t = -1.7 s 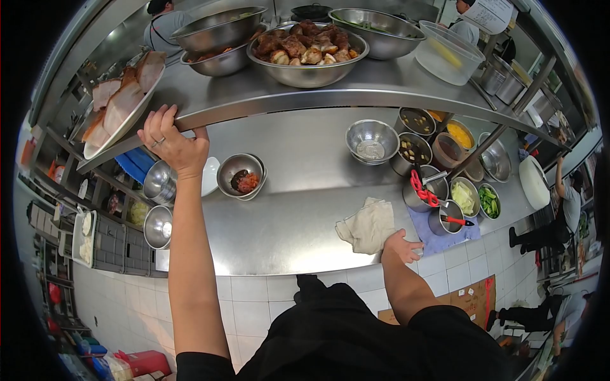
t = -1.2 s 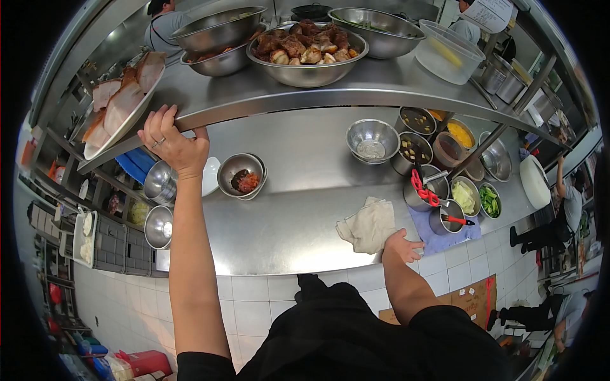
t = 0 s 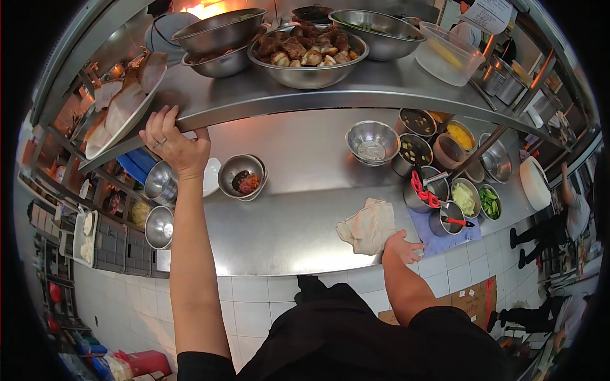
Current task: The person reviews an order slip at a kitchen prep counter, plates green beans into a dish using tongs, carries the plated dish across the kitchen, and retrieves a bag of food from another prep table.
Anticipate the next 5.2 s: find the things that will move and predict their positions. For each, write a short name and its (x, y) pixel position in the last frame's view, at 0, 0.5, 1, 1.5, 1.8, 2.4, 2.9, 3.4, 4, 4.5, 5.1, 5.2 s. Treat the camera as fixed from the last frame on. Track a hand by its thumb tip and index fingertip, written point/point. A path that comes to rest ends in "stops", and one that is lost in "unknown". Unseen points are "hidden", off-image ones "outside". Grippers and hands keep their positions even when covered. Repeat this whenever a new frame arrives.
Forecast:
small white square dish: (212, 176) (212, 176) (212, 176) (212, 176) (212, 176) (212, 176) (212, 176) (205, 175) (218, 161) stops
left hand: (196, 116)/(177, 103) (197, 116)/(176, 103) (197, 116)/(176, 103) (198, 115)/(176, 103) (196, 116)/(176, 104) (197, 116)/(176, 103) (221, 163)/(197, 141) (205, 182)/(195, 185) (209, 185)/(207, 183) (218, 260)/(205, 251) (221, 253)/(206, 247) (221, 252)/(207, 246)
right hand: (405, 231)/(427, 245) (405, 231)/(427, 245) (406, 231)/(426, 245) (406, 231)/(427, 245) (405, 231)/(426, 245) (405, 231)/(427, 245) (404, 231)/(425, 245) (404, 229)/(424, 243) (403, 229)/(423, 244) (388, 220)/(413, 229) (399, 231)/(421, 245) (400, 232)/(423, 247)

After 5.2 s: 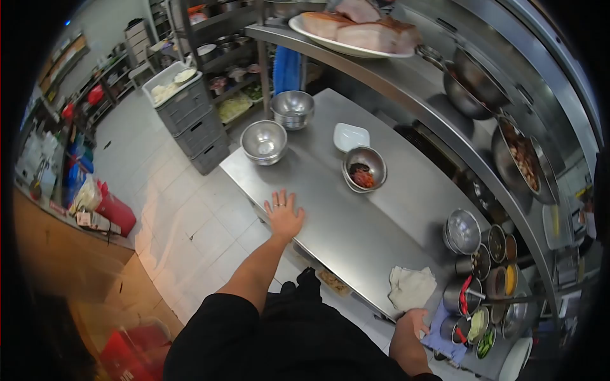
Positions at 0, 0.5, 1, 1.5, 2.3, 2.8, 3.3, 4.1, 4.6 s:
metal tongs: hidden hidden hidden hidden hidden hidden (476, 314) (478, 325) (317, 184)
right hand: (428, 310)/(430, 333) (429, 310)/(431, 333) (428, 311)/(431, 333) (427, 311)/(430, 333) (425, 313)/(430, 333) (427, 311)/(433, 334) (479, 315)/(484, 315) (464, 331)/(461, 331) (320, 195)/(320, 199)

